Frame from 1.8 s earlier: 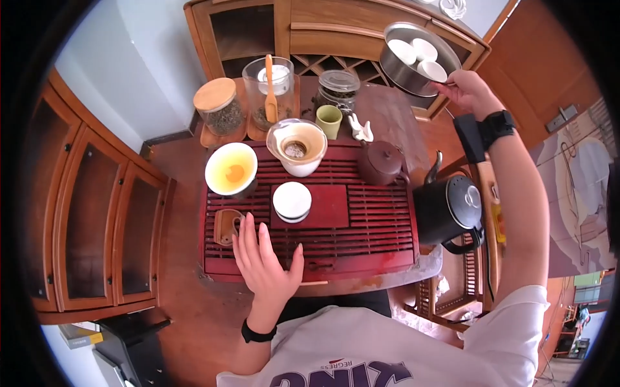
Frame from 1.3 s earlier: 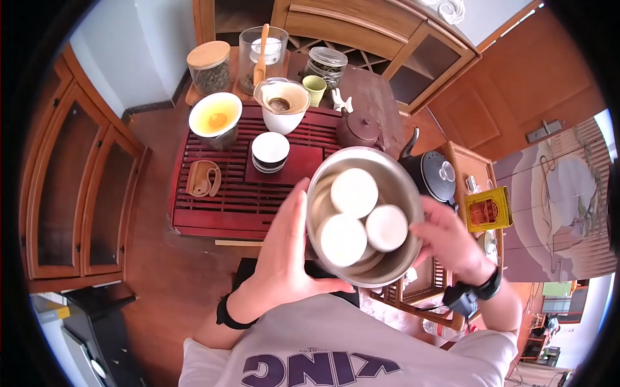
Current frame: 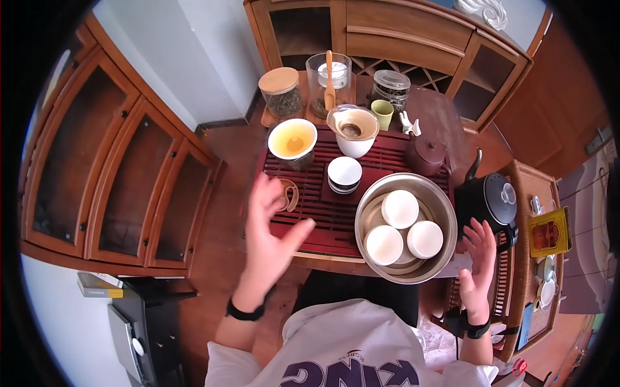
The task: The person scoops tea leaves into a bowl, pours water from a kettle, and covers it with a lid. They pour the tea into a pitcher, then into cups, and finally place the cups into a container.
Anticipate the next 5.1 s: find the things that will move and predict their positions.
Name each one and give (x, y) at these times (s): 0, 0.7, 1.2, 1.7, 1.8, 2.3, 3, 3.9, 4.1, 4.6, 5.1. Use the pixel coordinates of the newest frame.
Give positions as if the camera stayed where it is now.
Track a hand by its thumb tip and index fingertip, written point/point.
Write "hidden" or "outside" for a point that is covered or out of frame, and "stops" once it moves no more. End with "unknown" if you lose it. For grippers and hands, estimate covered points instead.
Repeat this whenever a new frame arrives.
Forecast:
dark flared pitcher with white interior: (293, 143) (293, 142) (290, 141) (259, 132) (255, 131) (366, 174) (417, 215) (427, 217) (428, 218) (431, 224) (410, 200)
left hand: (314, 226)/(267, 175) (311, 164)/(267, 108) (303, 160)/(282, 119) (273, 153)/(253, 111) (270, 153)/(251, 104) (376, 219)/(362, 122) (402, 251)/(428, 174) (403, 239)/(440, 182) (403, 240)/(442, 184) (404, 248)/(446, 189) (384, 224)/(422, 165)
right hand: (458, 273)/(484, 220) (434, 259)/(453, 236) (434, 253)/(450, 240) (433, 252)/(450, 240) (434, 252)/(450, 240) (434, 251)/(452, 241) (433, 252)/(450, 243) (439, 255)/(457, 240) (448, 257)/(476, 230) (437, 262)/(469, 212) (461, 242)/(479, 201)

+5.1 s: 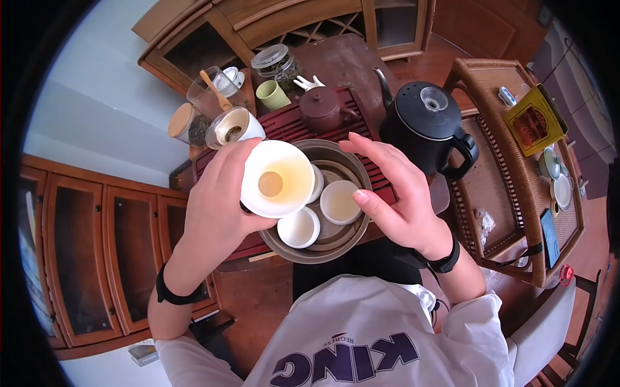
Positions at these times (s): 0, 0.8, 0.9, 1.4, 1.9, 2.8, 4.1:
dark flared pitcher with white interior: (277, 179) (265, 191) (264, 202) (255, 218) (257, 216) (254, 203) (190, 170)
left hand: (271, 212)/(260, 143) (259, 221)/(246, 150) (257, 229)/(245, 160) (250, 246)/(240, 182) (247, 243)/(245, 182) (243, 213)/(240, 165) (201, 172)/(179, 165)
right hand: (351, 199)/(351, 137) (347, 207)/(349, 144) (348, 209)/(353, 148) (346, 223)/(350, 162) (313, 242)/(293, 183) (316, 220)/(275, 157) (392, 190)/(390, 165)

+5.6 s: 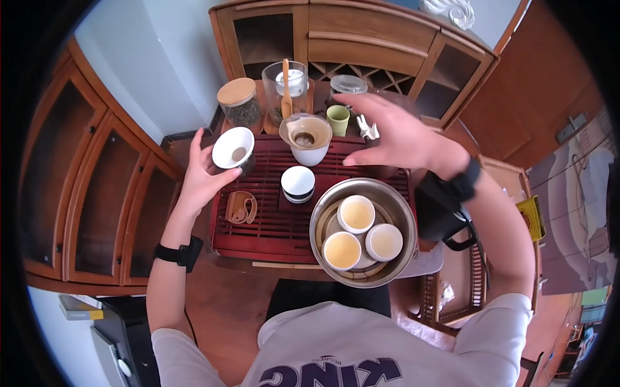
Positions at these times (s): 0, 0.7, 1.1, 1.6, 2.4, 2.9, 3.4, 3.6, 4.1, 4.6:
dark flared pitcher with white interior: (234, 151) (245, 157) (244, 158) (245, 156) stops
white pitcher with glass strainer: (306, 139) (306, 139) (304, 137) (294, 118) (259, 116) (247, 115) (239, 110) (236, 109) (225, 108) (225, 105)
left hand: (238, 171)/(203, 131) (251, 180)/(224, 143) (252, 182)/(227, 152) (253, 179)/(229, 154) stops
right hand: (350, 162)/(338, 98) (307, 160)/(298, 112) (307, 162)/(293, 114) (305, 139)/(279, 98) (273, 129)/(236, 102) (262, 133)/(222, 101) (257, 103)/(213, 92) (254, 102)/(210, 91) (239, 99)/(195, 96) (236, 103)/(195, 99)

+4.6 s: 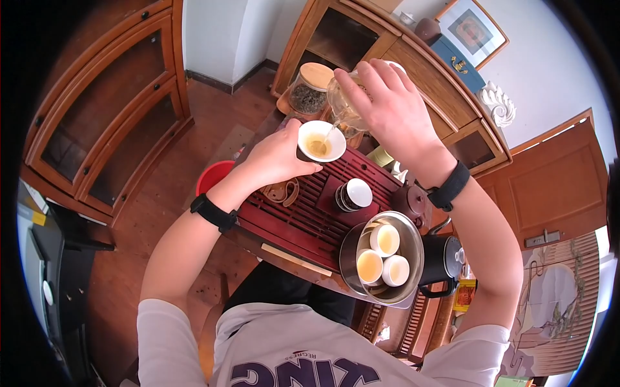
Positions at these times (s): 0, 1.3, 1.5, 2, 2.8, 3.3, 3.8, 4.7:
white pitcher with glass strainer: (362, 98) (353, 99) (356, 97) (358, 98) (368, 132) (374, 162) (379, 167) (388, 168)
right hand: (366, 102)/(340, 70) (354, 109)/(326, 81) (357, 106)/(328, 78) (358, 106)/(330, 82) (362, 152)/(373, 105) (368, 177)/(377, 138) (373, 189)/(388, 144) (433, 274)/(461, 257)

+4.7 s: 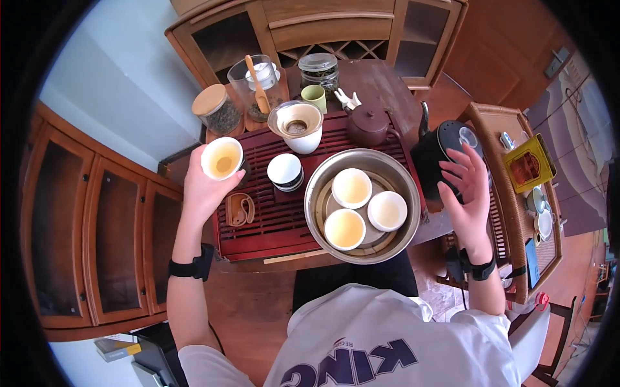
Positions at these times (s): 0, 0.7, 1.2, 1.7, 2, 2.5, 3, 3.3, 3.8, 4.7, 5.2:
dark flared pitcher with white interior: (224, 161) (257, 166) (354, 177) (385, 189) (393, 190) (392, 186) (356, 167) (359, 164) (366, 165) (389, 187) (369, 200)
left hand: (240, 172)/(214, 147) (273, 197)/(246, 133) (367, 218)/(351, 140) (384, 229)/(386, 153) (385, 224)/(395, 155) (386, 222)/(395, 149) (361, 205)/(360, 130) (360, 199)/(361, 129) (360, 195)/(371, 129) (371, 215)/(401, 153) (353, 228)/(382, 158)
right hand: (437, 188)/(459, 144) (415, 199)/(422, 177) (413, 201)/(420, 179) stops

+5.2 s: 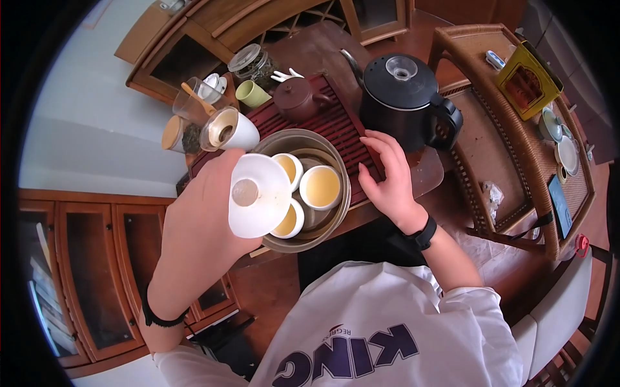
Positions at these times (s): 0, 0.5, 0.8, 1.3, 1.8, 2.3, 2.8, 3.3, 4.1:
metal basin with three white teacups: (295, 191) (295, 191) (295, 191) (295, 191) (295, 191) (295, 191) (295, 191) (295, 189) (274, 124)
dark flared pitcher with white interior: (258, 194) (250, 210) (242, 211) (150, 181) (186, 182) (187, 188) stops
left hand: (258, 224)/(246, 153) (248, 235)/(238, 176) (243, 233)/(218, 175) (162, 184)/(143, 174) (201, 186)/(178, 175) (203, 193)/(178, 177) (221, 231)/(171, 212) (291, 245)/(251, 204) (261, 204)/(204, 151)

